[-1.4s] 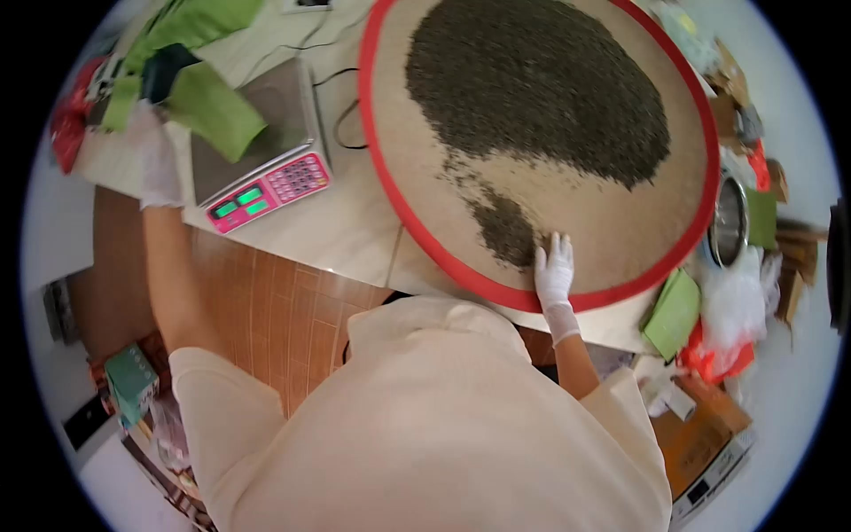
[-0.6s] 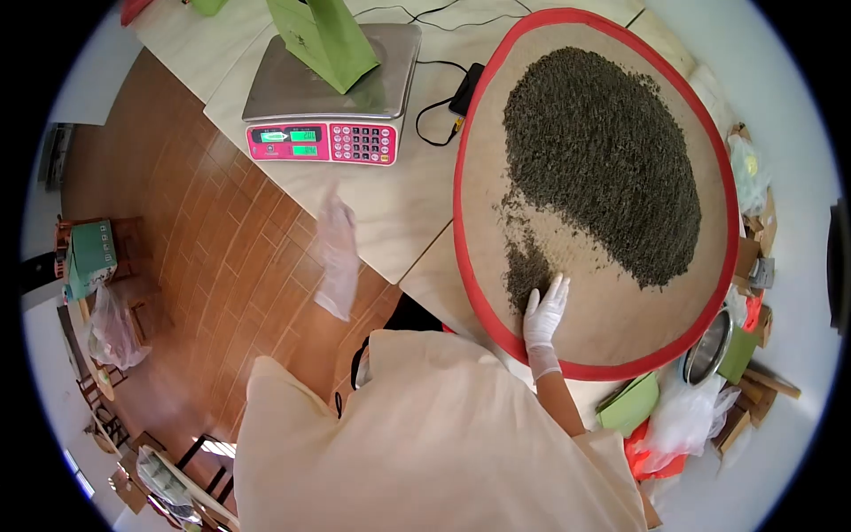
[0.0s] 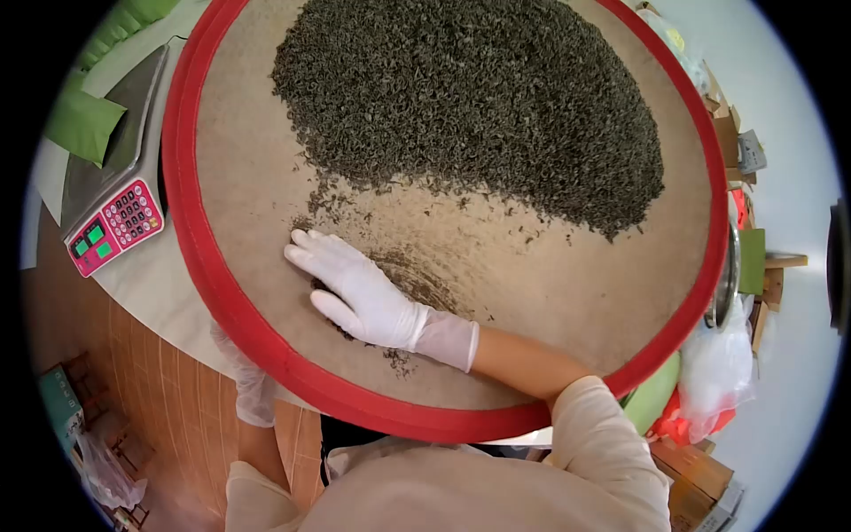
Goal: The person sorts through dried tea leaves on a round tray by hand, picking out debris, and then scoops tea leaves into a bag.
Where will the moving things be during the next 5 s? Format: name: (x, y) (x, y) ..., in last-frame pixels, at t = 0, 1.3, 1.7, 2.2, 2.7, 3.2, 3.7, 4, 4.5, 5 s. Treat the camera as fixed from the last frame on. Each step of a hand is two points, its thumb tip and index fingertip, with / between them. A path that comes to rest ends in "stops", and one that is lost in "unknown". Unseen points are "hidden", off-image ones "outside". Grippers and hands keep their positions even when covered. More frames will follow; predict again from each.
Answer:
pile of dried tea leaves: (472, 100) (472, 100) (472, 100) (477, 88) (481, 113) (489, 106) (498, 189) (492, 187) (486, 241) (493, 243)
left hand: (223, 317)/(227, 293) (407, 430)/(407, 423) (394, 370)/(388, 372) (377, 325)/(374, 325) (306, 375)/(309, 369) (191, 452)/(197, 421) (662, 313)/(639, 193) (464, 133)/(476, 118) (440, 278)/(442, 277) (434, 297)/(457, 277)
right hand: (316, 294)/(297, 247) (554, 305)/(550, 283) (447, 126)/(431, 103) (304, 128)/(300, 87) (434, 247)/(416, 212) (360, 165)/(360, 120) (521, 227)/(512, 188) (475, 248)/(467, 217) (546, 284)/(539, 254) (550, 288)/(540, 267)

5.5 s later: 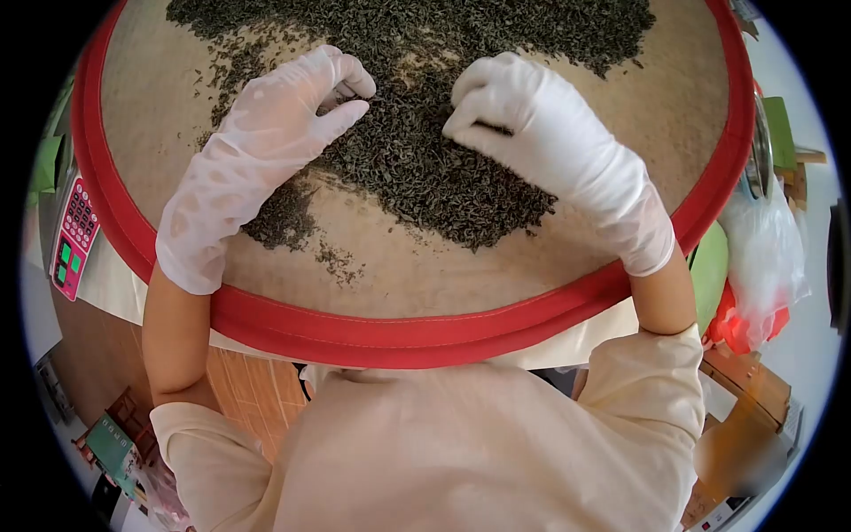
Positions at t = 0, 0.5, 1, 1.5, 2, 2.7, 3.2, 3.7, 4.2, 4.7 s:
pile of dried tea leaves: (419, 100) (413, 102) (435, 81) (430, 76) (419, 82) (405, 46) (407, 56) (406, 73) (429, 68) (413, 67)
bunch of tea stems and debris bits: hidden hidden hidden hidden hidden (401, 119) (276, 62) (259, 60) (269, 64) (276, 67)
left hand: (359, 107)/(361, 93) (358, 119)/(357, 112) (393, 79)/(408, 92) (359, 64)/(379, 47) (356, 61)/(375, 44) (347, 36)/(444, 70) (266, 36)/(300, 5) (248, 42)/(277, 5) (263, 46)/(293, 9) (271, 43)/(300, 8)
right hand: (463, 130)/(465, 124) (459, 151)/(458, 137) (483, 73)/(469, 99) (469, 185)/(450, 74) (450, 121)/(445, 100) (424, 100)/(432, 88) (396, 195)/(366, 130) (467, 62)/(453, 67) (530, 65)/(516, 50) (434, 114)/(417, 100)

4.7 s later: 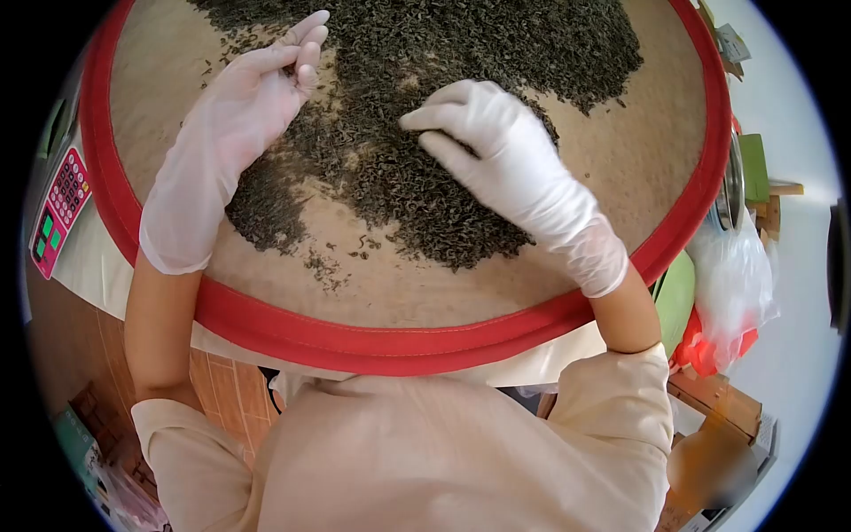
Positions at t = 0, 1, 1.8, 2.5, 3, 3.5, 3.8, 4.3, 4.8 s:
pile of dried tea leaves: (419, 90) (420, 55) (420, 55) (440, 87) (439, 91) (431, 85) (431, 85) (426, 92) (405, 107)
bunch of tea stems and debris bits: (289, 70) (348, 118) (376, 127) (296, 71) (298, 75) (315, 84) (368, 126) (322, 87) (315, 87)
left hand: (289, 46)/(320, 16) (359, 68)/(398, 93) (383, 78)/(432, 115) (299, 47)/(339, 28) (301, 48)/(342, 28) (324, 56)/(363, 41) (366, 61)/(428, 108) (333, 56)/(364, 52) (324, 64)/(356, 46)
right hand: (432, 137)/(418, 122) (437, 96)/(428, 81) (463, 80)/(445, 60) (563, 85)/(540, 77) (465, 150)/(444, 132) (476, 111)/(478, 102) (461, 107)/(446, 100) (450, 93)/(428, 77) (540, 95)/(537, 92)

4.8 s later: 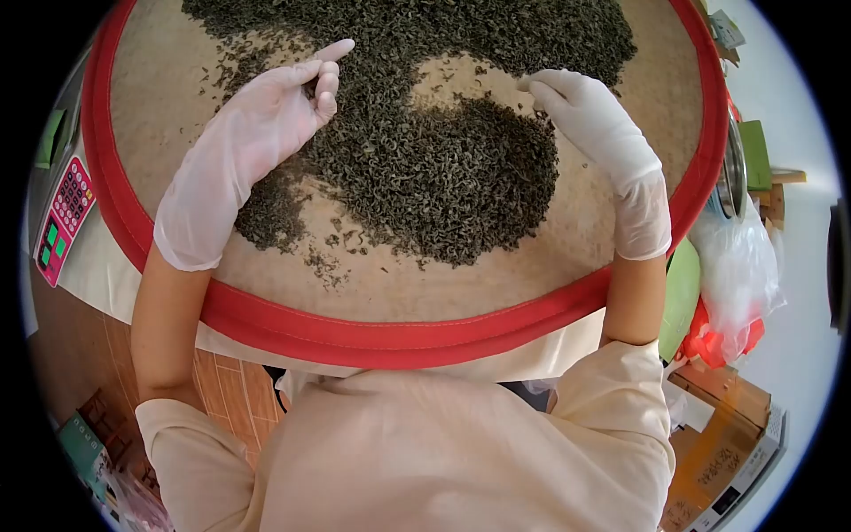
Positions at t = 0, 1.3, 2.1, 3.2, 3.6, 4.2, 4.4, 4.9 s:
pile of dried tea leaves: (399, 104) (380, 49) stops
bunch of tea stems and debris bits: (310, 88) (308, 86) (332, 104) (306, 81) (305, 83) (319, 94) (357, 123) (365, 127)
left hand: (317, 65)/(348, 47) (319, 59)/(349, 44) (354, 74)/(381, 75) (314, 56)/(345, 42) (312, 57)/(342, 45) (327, 65)/(359, 57) (359, 80)/(397, 95) (367, 85)/(412, 111)
right hand: (532, 86)/(530, 84) (417, 122)/(418, 113) (445, 70)/(404, 83) (395, 131)/(392, 120) (423, 73)/(401, 86) (434, 58)/(390, 75) (418, 79)/(386, 83) (462, 61)/(430, 27)

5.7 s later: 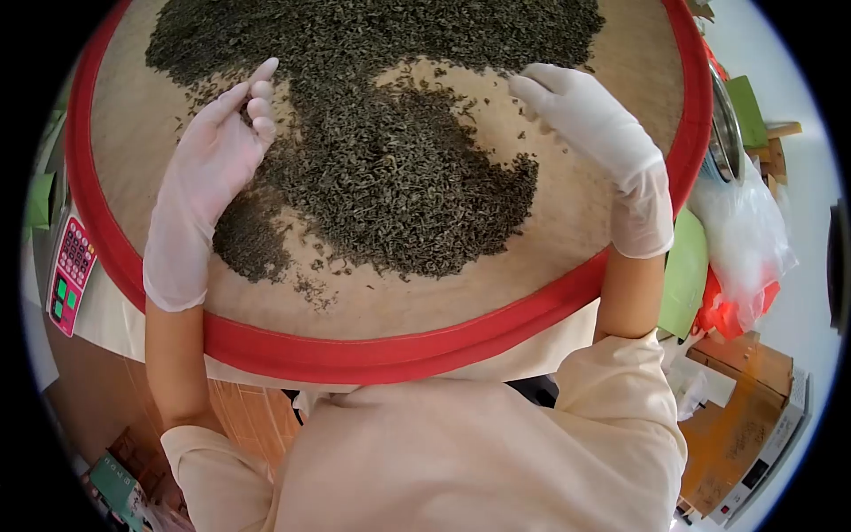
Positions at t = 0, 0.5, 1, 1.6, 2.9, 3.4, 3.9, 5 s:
pile of dried tea leaves: (379, 106) (338, 127) (338, 134) (332, 119) (338, 88) (349, 128) (372, 145) (368, 150)
bunch of tea stems and debris bits: (246, 116) (249, 114) (249, 114) (253, 112) (325, 159) (265, 119) (259, 117) (255, 115)
left hand: (237, 90)/(273, 62) (242, 88)/(276, 57) (245, 92)/(277, 62) (249, 88)/(277, 64) (309, 101)/(370, 128) (261, 91)/(294, 77) (252, 97)/(283, 70) (248, 96)/(277, 66)
right hand: (516, 83)/(519, 96) (403, 168)/(372, 164) (402, 140)/(379, 138) (344, 190)/(333, 171) (341, 115)/(338, 130) (397, 171)/(353, 185) (525, 145)/(528, 152) (471, 130)/(443, 104)

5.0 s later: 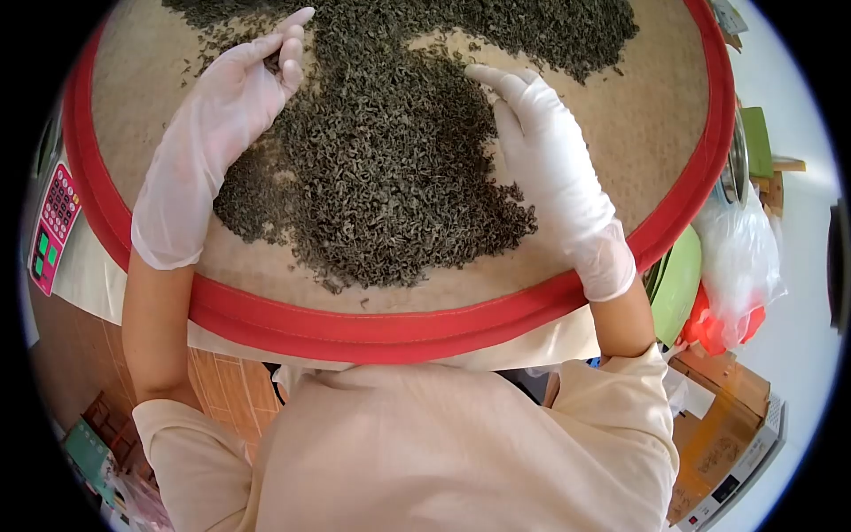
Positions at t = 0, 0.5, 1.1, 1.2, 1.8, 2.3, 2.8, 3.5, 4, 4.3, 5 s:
pile of dried tea leaves: (399, 109) (375, 121) (349, 121) (349, 121) (349, 121) (349, 121) (349, 121) (349, 121) (349, 121) (349, 121) (325, 121)
bunch of tea stems and debris bits: (273, 61) (276, 65) (288, 68) (297, 70) (310, 84) hidden hidden hidden hidden hidden hidden
left hand: (269, 39)/(305, 14) (273, 44)/(307, 19) (295, 41)/(328, 22) (303, 44)/(338, 25) (320, 52)/(352, 39) (379, 78)/(394, 116) (395, 103)/(399, 113) (391, 115)/(391, 106) (379, 93)/(381, 90) (357, 57)/(394, 101) (239, 23)/(266, 2)
right hand: (504, 109)/(479, 77) (405, 129)/(405, 112) (405, 114)/(413, 106) (403, 112)/(410, 100) (404, 113)/(396, 91) (410, 106)/(402, 76) (427, 100)/(425, 75) (413, 114)/(419, 103) (423, 101)/(426, 85) (406, 100)/(394, 68) (396, 116)/(394, 99)

